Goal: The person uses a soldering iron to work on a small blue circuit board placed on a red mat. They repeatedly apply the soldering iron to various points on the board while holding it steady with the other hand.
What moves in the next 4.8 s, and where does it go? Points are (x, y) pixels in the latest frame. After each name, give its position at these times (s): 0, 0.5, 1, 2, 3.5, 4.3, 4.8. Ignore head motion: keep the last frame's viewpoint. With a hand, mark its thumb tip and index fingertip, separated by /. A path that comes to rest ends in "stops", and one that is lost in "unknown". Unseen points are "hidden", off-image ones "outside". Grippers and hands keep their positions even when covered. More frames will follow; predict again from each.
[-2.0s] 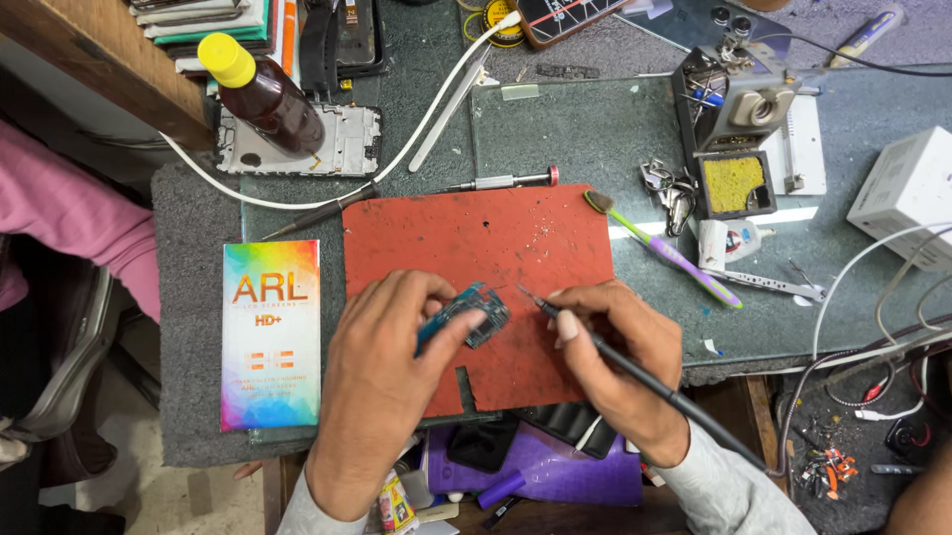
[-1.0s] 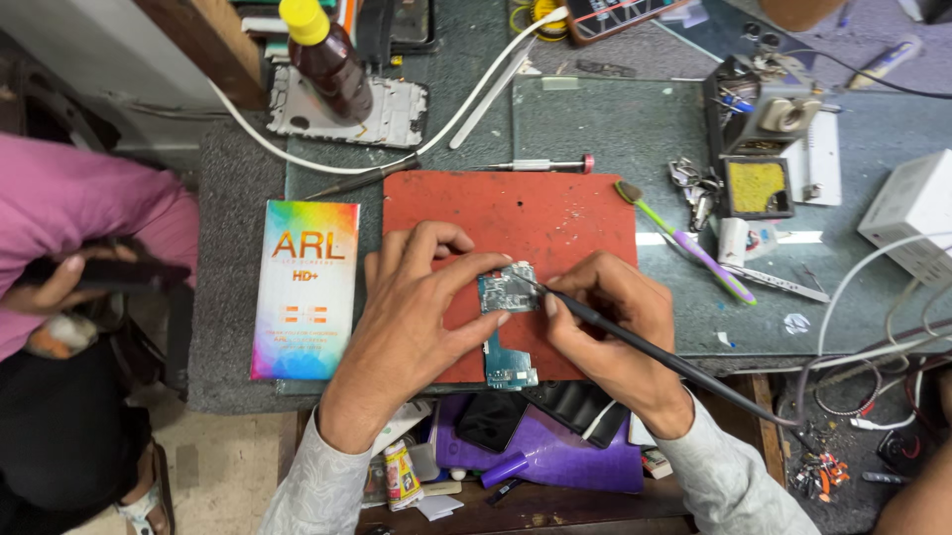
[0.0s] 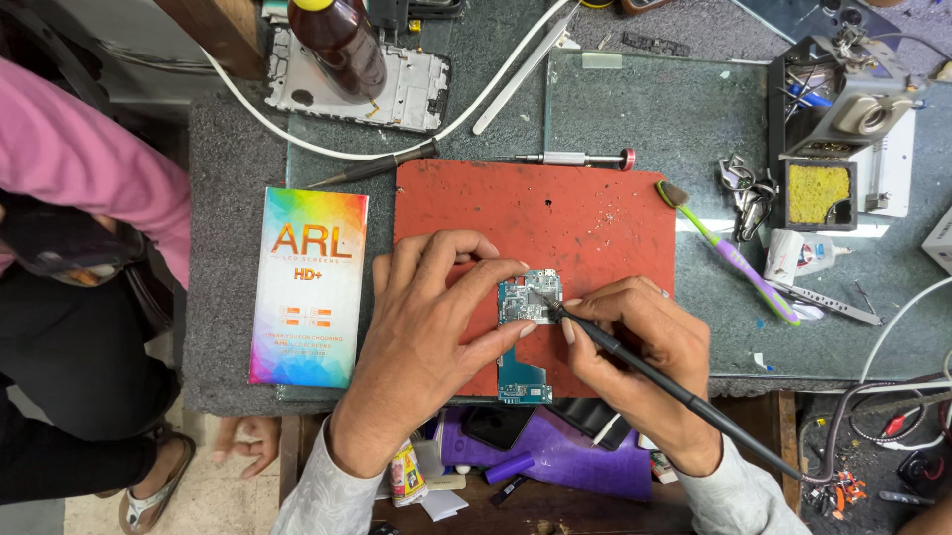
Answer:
black soldering iron: (632, 361) (638, 365) (645, 369) (649, 374) (653, 378) (654, 378) (645, 374)
right hand: (569, 324)/(578, 312) (570, 326)/(582, 312) (573, 326)/(583, 315) (575, 327)/(584, 315) (583, 337)/(593, 325) (574, 329)/(589, 317) (571, 331)/(583, 317)

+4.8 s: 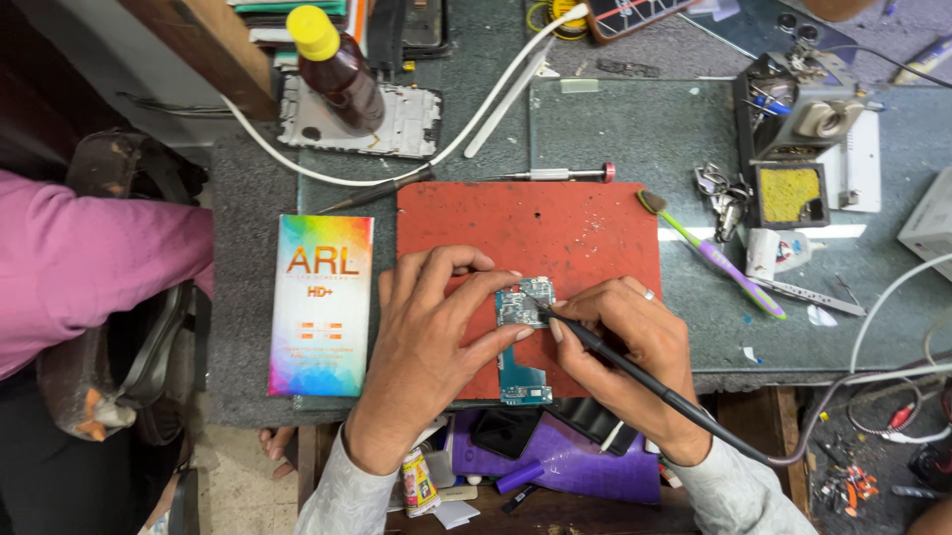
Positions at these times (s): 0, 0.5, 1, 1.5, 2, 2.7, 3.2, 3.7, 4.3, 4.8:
small blue circuit board: (518, 315) (527, 296) (495, 300) (491, 313) (495, 307) (498, 307) (518, 319) (541, 318) (575, 303) (591, 305)
black soldering iron: (625, 366) (621, 363) (618, 361) (614, 358) (615, 358) (620, 358) (708, 335) (745, 331) (778, 309) (786, 318)
left hand: (528, 335)/(514, 279) (521, 319)/(509, 275) (516, 337)/(504, 284) (499, 332)/(485, 277) (504, 329)/(491, 275) (505, 329)/(491, 272) (491, 322)/(515, 263) (563, 339)/(508, 266) (588, 332)/(562, 242) (571, 326)/(596, 251)
right hand: (555, 330)/(565, 316) (523, 282)/(529, 268) unknown

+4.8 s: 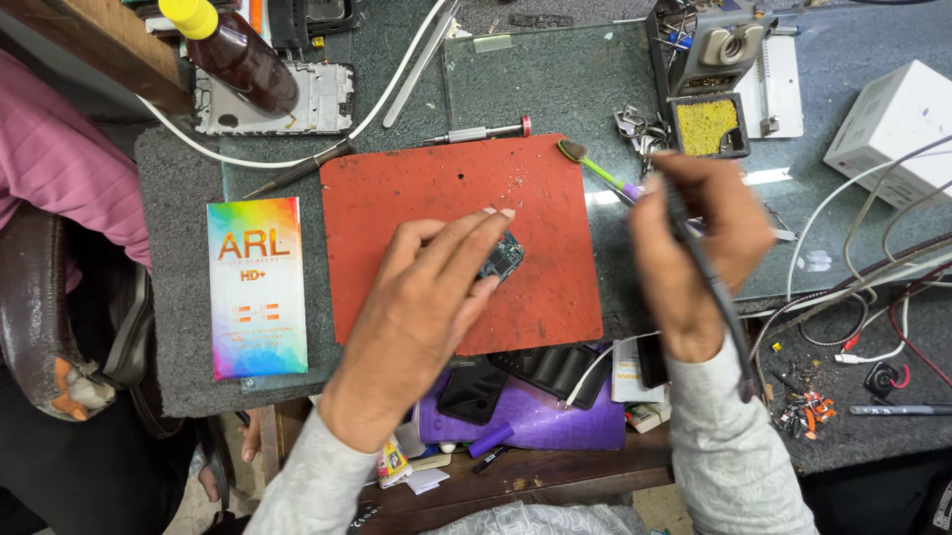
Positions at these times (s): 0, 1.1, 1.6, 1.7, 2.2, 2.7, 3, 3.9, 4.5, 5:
small blue circuit board: (501, 260) (437, 260) stops
black soldering iron: (696, 253) (553, 318) (543, 312) (543, 311) (544, 316) (545, 314) (546, 316) (536, 307) (539, 307) (540, 314)
left hand: (489, 283)/(495, 207) (443, 292)/(424, 220) (442, 293)/(422, 223) (441, 293)/(422, 222) (443, 294)/(424, 224) (444, 294)/(425, 224) (443, 297)/(424, 224) (442, 295)/(423, 225) stops
right hand: (656, 183)/(663, 167) (491, 286)/(489, 271) (486, 282)/(482, 266) (487, 282)/(483, 267) (484, 284)/(481, 272) (486, 283)/(482, 270) (486, 282)/(484, 274) (479, 276)/(477, 262) stops

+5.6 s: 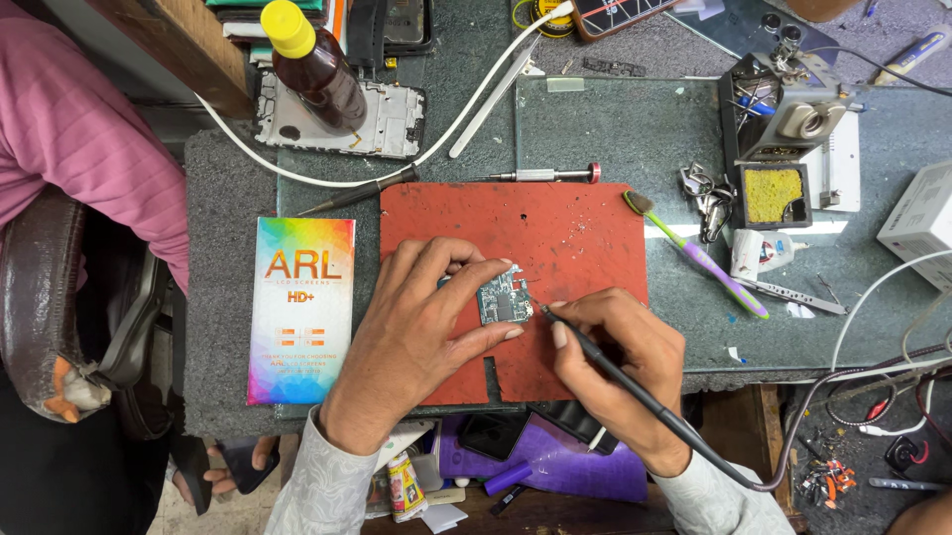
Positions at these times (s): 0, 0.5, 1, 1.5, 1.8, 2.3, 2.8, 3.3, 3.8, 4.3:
small blue circuit board: (498, 299) (482, 274) (482, 274) (482, 274) (482, 274) (492, 277) (479, 311) (492, 263) stops
black soldering iron: (622, 379) (681, 353) (702, 358) (668, 352) (655, 358) (650, 356) (707, 344) (644, 385) (611, 378) (602, 375)
left hand: (513, 338)/(500, 265) (448, 267)/(402, 167) unknown
right hand: (562, 329)/(563, 314) (649, 295)/(602, 269) (697, 301)/(632, 253) (636, 293)/(608, 270) (606, 304)/(600, 271) (589, 311)/(595, 287) (629, 309)/(627, 291) (570, 336)/(580, 324) (550, 339)/(557, 329) (541, 341)/(551, 327)

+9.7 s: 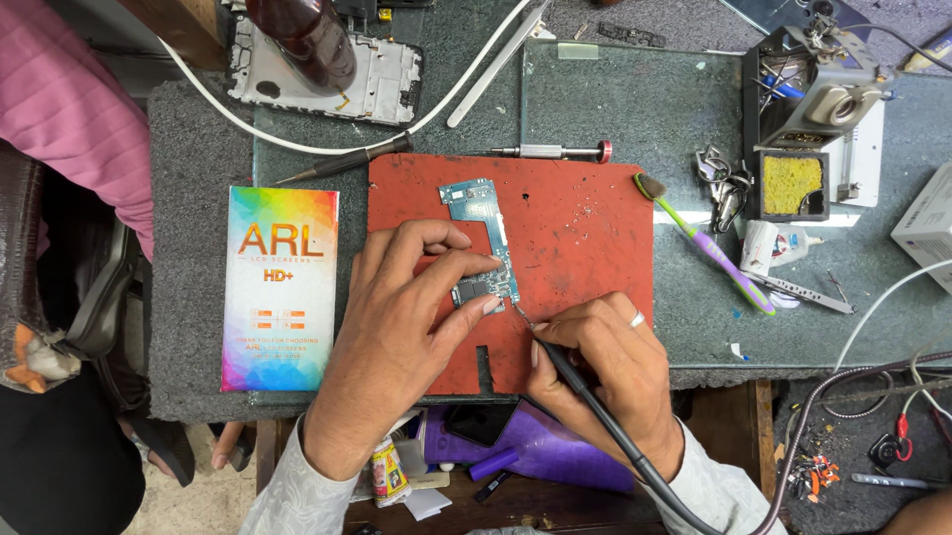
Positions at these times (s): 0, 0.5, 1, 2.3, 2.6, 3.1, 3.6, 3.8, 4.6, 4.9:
black soldering iron: (586, 395) (582, 400) (581, 406) (596, 398) (595, 395) (595, 394) (596, 392) (598, 393) (608, 395) (606, 394)

